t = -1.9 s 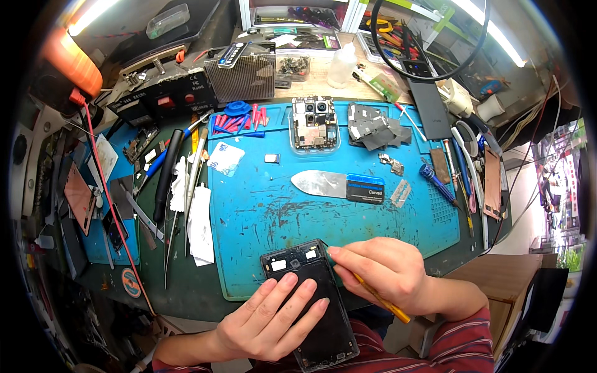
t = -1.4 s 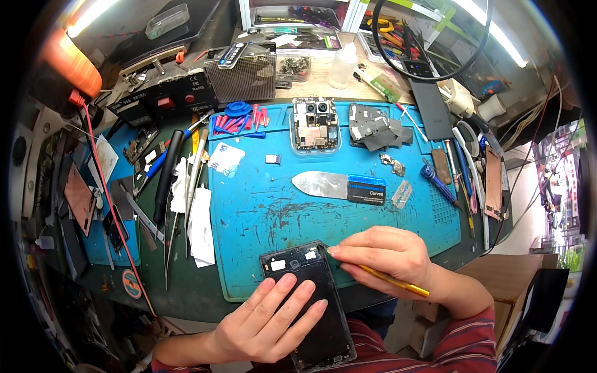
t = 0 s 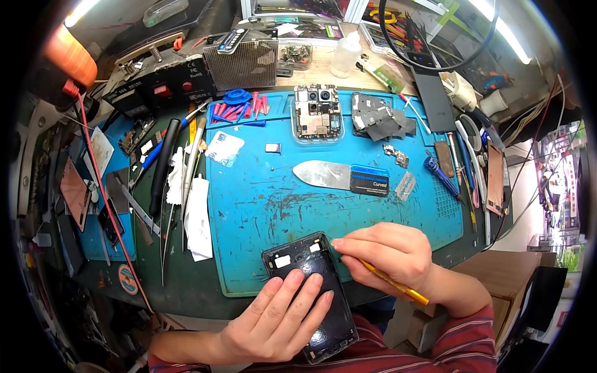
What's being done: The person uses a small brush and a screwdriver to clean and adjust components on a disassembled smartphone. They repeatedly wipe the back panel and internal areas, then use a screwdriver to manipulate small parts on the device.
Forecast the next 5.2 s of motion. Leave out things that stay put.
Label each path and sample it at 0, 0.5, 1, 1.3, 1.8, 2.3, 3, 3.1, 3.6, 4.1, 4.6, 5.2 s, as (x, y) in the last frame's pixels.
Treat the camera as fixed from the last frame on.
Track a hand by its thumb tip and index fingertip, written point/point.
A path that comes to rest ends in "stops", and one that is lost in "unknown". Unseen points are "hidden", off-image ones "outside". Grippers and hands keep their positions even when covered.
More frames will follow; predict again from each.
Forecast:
gold-handled precision knife: (381, 275) (380, 273) (383, 271) (389, 274) (392, 275) (393, 278) (395, 285) (396, 292) (399, 299) (399, 311) (400, 310) (394, 323)
right hand: (344, 259)/(337, 242) (344, 258)/(338, 243) (345, 257)/(340, 244) (348, 259)/(342, 247) (349, 265)/(346, 255) (352, 270)/(346, 264) (356, 279)/(349, 275) (357, 285)/(354, 281) (357, 290)/(358, 286) (360, 302)/(360, 298) (361, 305)/(361, 303) (360, 308)/(360, 303)

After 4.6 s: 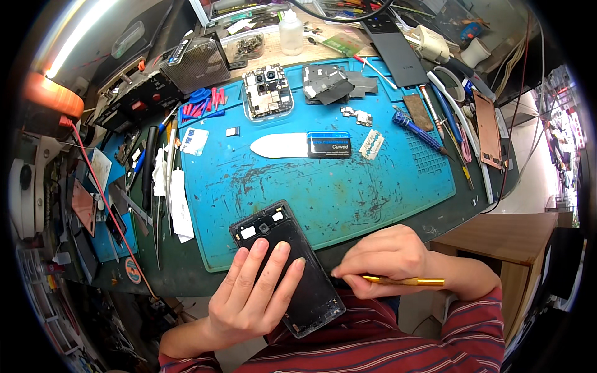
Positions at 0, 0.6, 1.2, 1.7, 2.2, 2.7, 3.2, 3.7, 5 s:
gold-handled precision knife: (386, 281) (381, 295) (384, 291) (382, 291) (382, 290) (383, 289) (382, 291) stops

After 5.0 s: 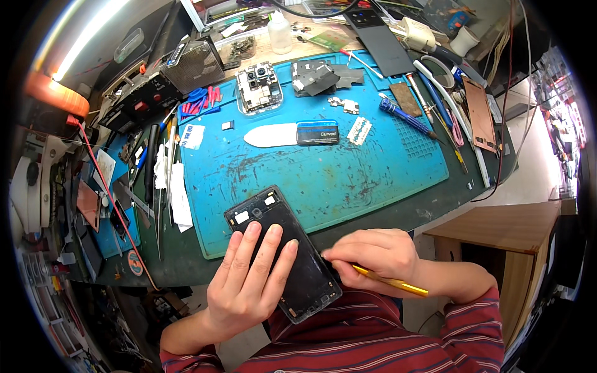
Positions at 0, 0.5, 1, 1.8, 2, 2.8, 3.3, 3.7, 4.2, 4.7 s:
black smartphone frame: (284, 255) (283, 254) (284, 254) (284, 254) (283, 255) (261, 226) stops
gold-handled precision knife: (374, 276) (376, 275) (378, 276) (381, 279) (381, 278) (368, 241) (363, 239) (350, 232) (384, 254) (385, 264)
right hand: (333, 261)/(330, 255) (335, 259)/(328, 254) (338, 263)/(333, 258) (342, 268)/(338, 264) (343, 267)/(339, 263) (322, 237)/(322, 232) (318, 234)/(318, 227) (312, 228)/(312, 222) (344, 248)/(337, 245) (347, 256)/(347, 251)

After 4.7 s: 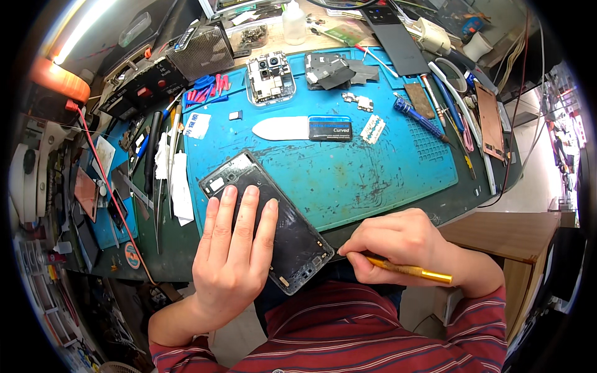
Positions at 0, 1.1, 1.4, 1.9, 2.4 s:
gold-handled precision knife: (392, 267) (399, 251) (382, 267) (389, 255) (382, 204)
right hand: (354, 257)/(354, 252) (356, 254)/(356, 251) (353, 265)/(362, 258) (347, 255)/(359, 251) (388, 198)/(365, 175)

